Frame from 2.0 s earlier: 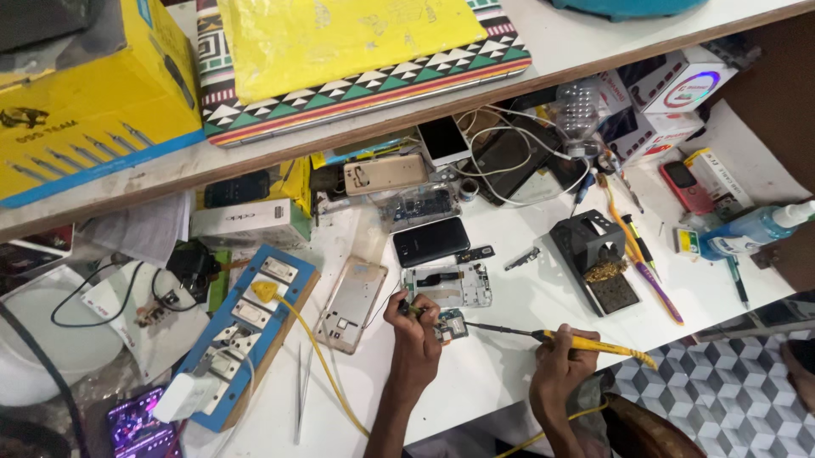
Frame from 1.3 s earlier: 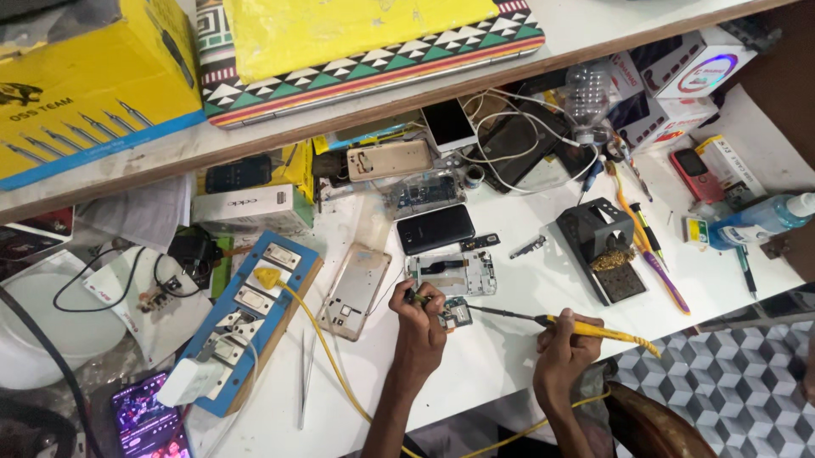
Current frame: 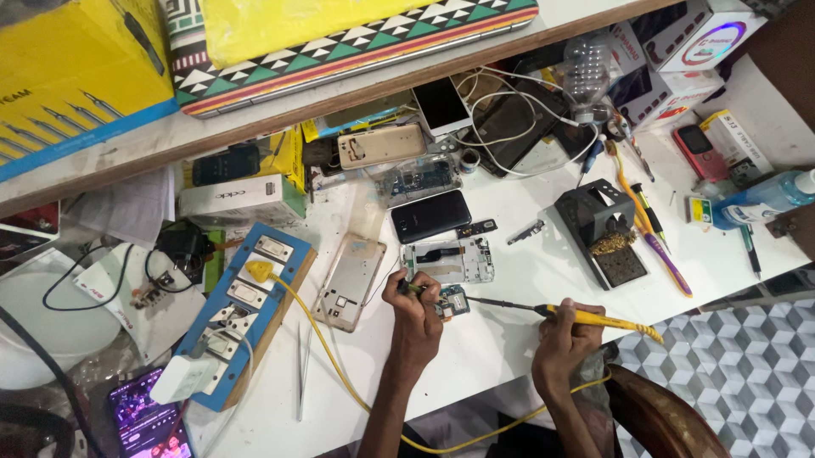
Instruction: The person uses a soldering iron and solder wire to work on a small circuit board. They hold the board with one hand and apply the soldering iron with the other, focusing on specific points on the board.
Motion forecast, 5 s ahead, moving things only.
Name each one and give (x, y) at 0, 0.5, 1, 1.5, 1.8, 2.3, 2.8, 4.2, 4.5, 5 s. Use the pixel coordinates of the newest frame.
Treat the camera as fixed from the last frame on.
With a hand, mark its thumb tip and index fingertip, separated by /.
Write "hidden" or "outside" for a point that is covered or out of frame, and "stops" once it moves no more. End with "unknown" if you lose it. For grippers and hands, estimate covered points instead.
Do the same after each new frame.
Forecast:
yellow soldering iron: (560, 313) (560, 312) (566, 321) (558, 320) (562, 322) (567, 323) (550, 333) (551, 343) (555, 336) (561, 323)
right hand: (568, 304)/(567, 313) (568, 301)/(569, 310) (574, 308)/(571, 318) (562, 307)/(562, 315) (569, 309)/(568, 318) (577, 311)/(575, 318) (547, 320)/(557, 322) (548, 328)/(558, 332) (555, 325)/(562, 328) (562, 310)/(562, 317)

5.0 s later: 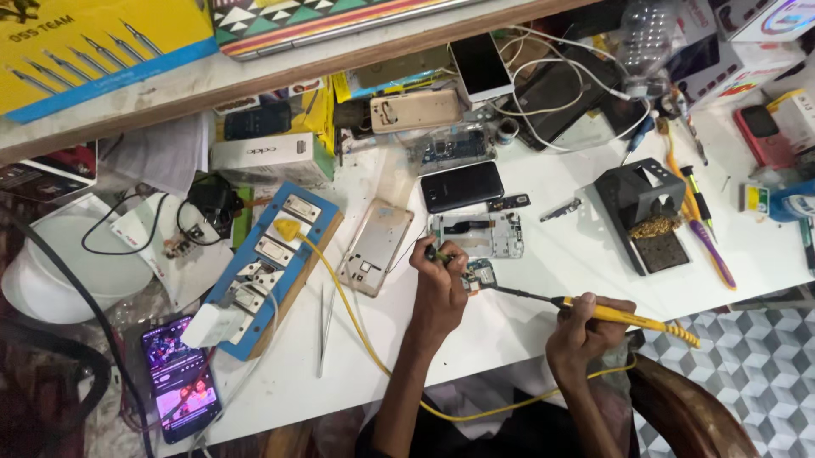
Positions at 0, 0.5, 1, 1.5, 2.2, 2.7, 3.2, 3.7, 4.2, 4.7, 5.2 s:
yellow soldering iron: (586, 307) (583, 307) (586, 291) (584, 276) (582, 267) (585, 255) (590, 245) (596, 267) stops
left hand: (457, 258)/(438, 242) (444, 254)/(429, 239) (449, 261)/(432, 240) (452, 261)/(438, 242) (454, 264)/(448, 253) (453, 265)/(454, 268) (457, 262)/(460, 273) (459, 261)/(457, 266) (459, 262)/(459, 271) (458, 260)/(457, 265) (457, 261)/(450, 252)
right hand: (589, 294)/(588, 301) (586, 295)/(586, 300) (591, 278)/(590, 284) (592, 260)/(592, 268) (583, 254)/(587, 261) (588, 243)/(593, 247) (591, 232)/(596, 236) (607, 254)/(610, 259) (604, 260)/(608, 266) (601, 256)/(604, 265) (602, 258)/(601, 267)

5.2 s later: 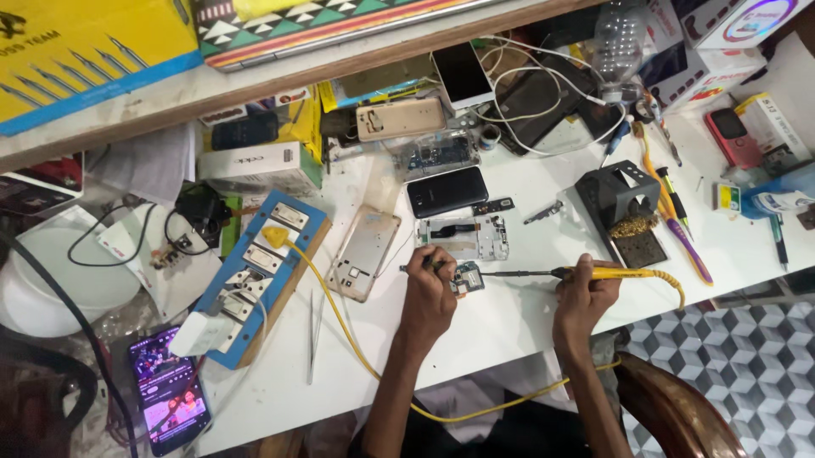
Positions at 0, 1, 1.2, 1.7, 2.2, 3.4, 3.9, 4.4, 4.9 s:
left hand: (446, 266)/(438, 257) (448, 264)/(451, 275) (449, 267)/(448, 273) (446, 269)/(431, 255) (446, 267)/(435, 257) (444, 266)/(428, 253) stops

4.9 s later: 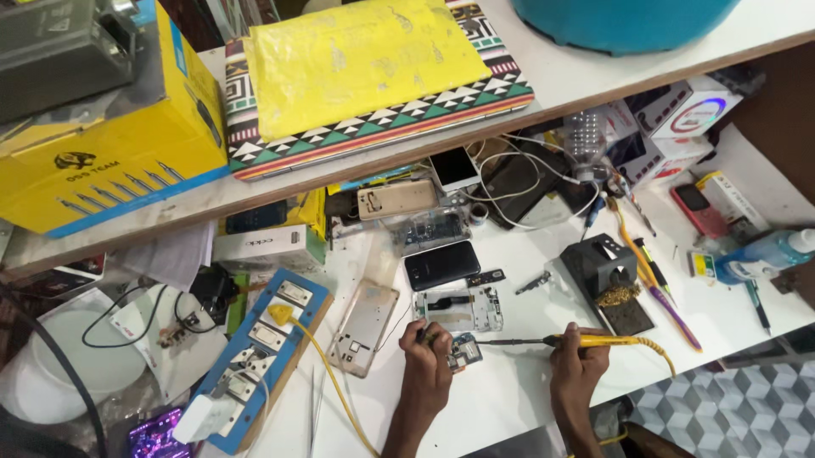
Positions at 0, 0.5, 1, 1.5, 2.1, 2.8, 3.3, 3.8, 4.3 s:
yellow soldering iron: (569, 340) (569, 342) (570, 341) (576, 363) (565, 367) (577, 369) (578, 369) (579, 362) (562, 371)
right hand: (573, 326)/(571, 334) (573, 327)/(575, 335) (574, 329)/(577, 338) (584, 347)/(583, 356) (570, 352)/(576, 358) (585, 354)/(584, 359) (585, 357)/(586, 357) (586, 350)/(591, 352) (559, 358)/(571, 361)

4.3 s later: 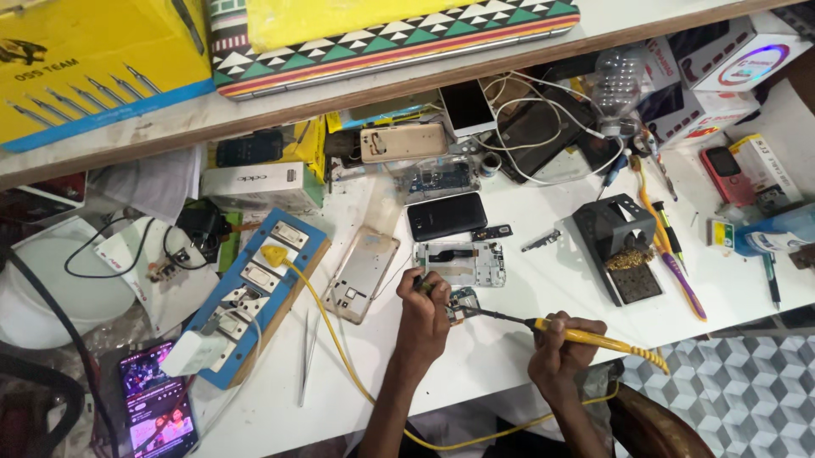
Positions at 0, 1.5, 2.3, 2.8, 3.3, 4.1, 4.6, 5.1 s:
yellow soldering iron: (558, 329) (564, 334) (566, 309) (567, 293) (561, 288) (569, 293) (578, 301) (575, 302)
left hand: (442, 288)/(423, 272) (445, 287)/(439, 286) (448, 292)/(449, 303) (446, 290)/(435, 277) (448, 289)/(439, 282) (447, 288)/(447, 294) (447, 285)/(446, 297) (449, 287)/(449, 300)
right hand: (556, 318)/(568, 321) (565, 323)/(575, 322) (572, 299)/(578, 302) (577, 281)/(581, 285) (565, 274)/(573, 278) (575, 277)/(580, 284) (588, 288)/(589, 294) (584, 289)/(588, 295)

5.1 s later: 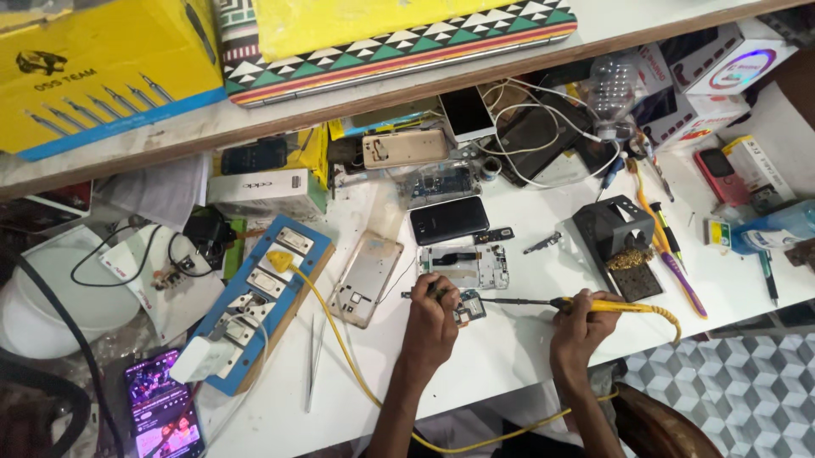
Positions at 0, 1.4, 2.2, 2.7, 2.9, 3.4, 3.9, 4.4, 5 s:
green and black screwdriver: (433, 294) (432, 295) (428, 296) (426, 294) (425, 292) (418, 283) (427, 289) (432, 293) (432, 293)
left hand: (452, 291)/(453, 304) (451, 292)/(454, 305) (448, 292)/(447, 300) (445, 295)/(427, 276) (442, 295)/(422, 275) (435, 287)/(418, 267) (445, 292)/(426, 274) (449, 299)/(436, 281) (451, 297)/(440, 279)

